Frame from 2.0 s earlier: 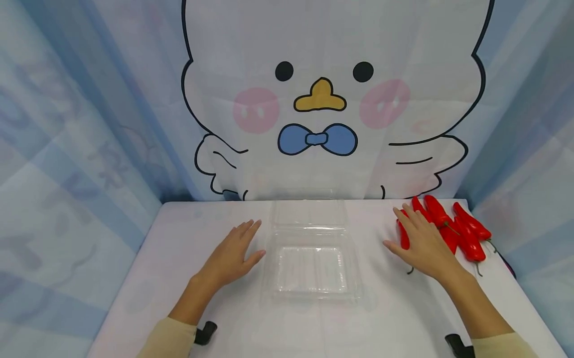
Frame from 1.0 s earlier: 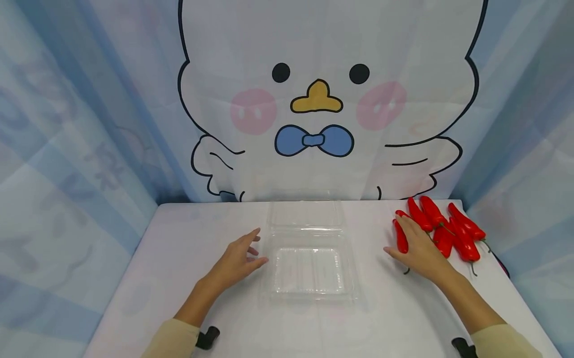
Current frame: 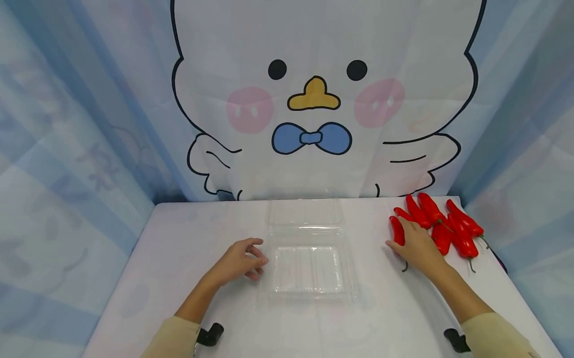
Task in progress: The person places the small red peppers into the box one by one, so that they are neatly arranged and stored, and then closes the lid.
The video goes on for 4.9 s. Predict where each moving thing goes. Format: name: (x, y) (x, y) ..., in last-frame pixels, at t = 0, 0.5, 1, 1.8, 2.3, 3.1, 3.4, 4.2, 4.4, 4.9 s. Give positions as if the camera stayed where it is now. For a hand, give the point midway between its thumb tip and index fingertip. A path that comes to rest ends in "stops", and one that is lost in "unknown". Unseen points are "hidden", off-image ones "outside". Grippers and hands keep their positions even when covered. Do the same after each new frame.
small red pepper: (397, 233) (396, 233) (396, 233) (397, 229) (395, 226) (381, 220) (373, 217) (352, 220) (348, 221) (335, 225)
right hand: (393, 233) (394, 236) (394, 236) (397, 233) (397, 231) (384, 224) (378, 222) (359, 223) (355, 224) (343, 228)

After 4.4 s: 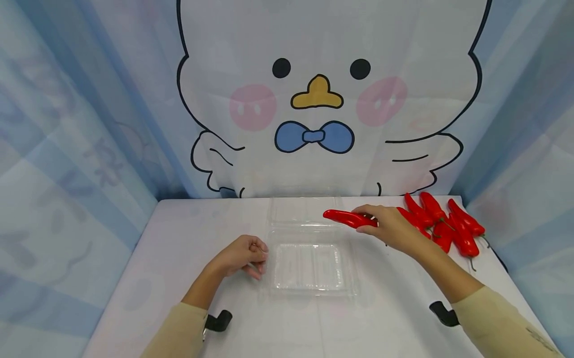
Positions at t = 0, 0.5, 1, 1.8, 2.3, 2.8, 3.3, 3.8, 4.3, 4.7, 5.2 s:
small red pepper: (350, 219) (337, 222) (327, 225) (311, 235) (306, 239) (306, 244) stops
right hand: (357, 222) (344, 226) (334, 227) (318, 235) (314, 240) (315, 245) stops

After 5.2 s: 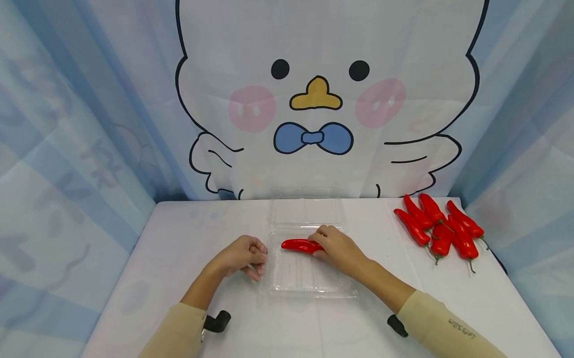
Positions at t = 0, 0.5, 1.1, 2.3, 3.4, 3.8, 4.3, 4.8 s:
right hand: (313, 247) (313, 246) (313, 246) (329, 238) (381, 224) (396, 222) (401, 225) (401, 225)

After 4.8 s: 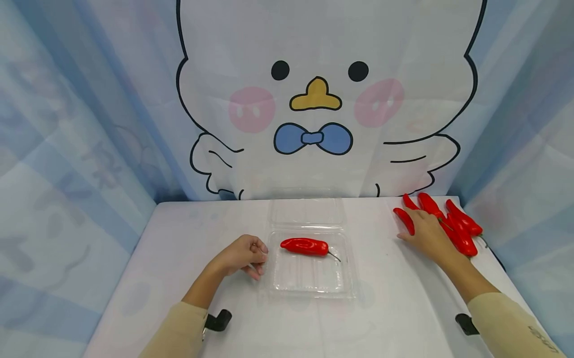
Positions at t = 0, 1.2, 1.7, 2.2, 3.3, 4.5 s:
small red pepper: (408, 225) (406, 226) (407, 225) (406, 225) (404, 224) (387, 223)

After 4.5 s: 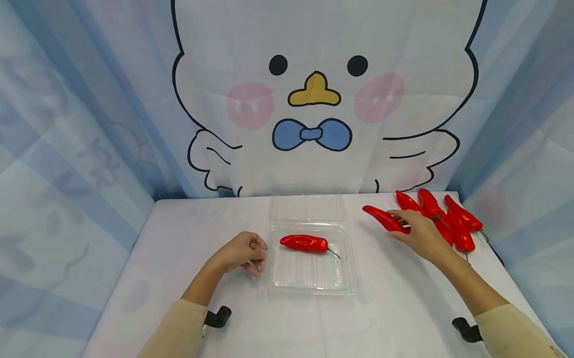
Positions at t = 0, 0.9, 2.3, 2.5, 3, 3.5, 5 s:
small red pepper: (387, 220) (368, 221) (327, 231) (322, 232) (312, 237) (306, 241) (304, 254)
right hand: (390, 224) (372, 225) (332, 233) (327, 235) (318, 238) (314, 243) (311, 255)

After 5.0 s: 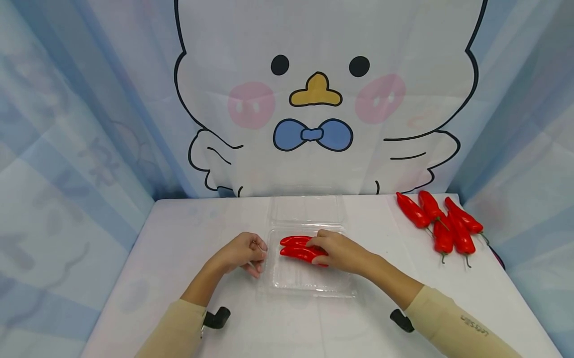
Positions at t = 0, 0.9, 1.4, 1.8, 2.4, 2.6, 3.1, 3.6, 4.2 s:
right hand: (311, 255) (310, 257) (310, 256) (310, 256) (310, 256) (310, 256) (312, 255) (325, 245) (350, 229)

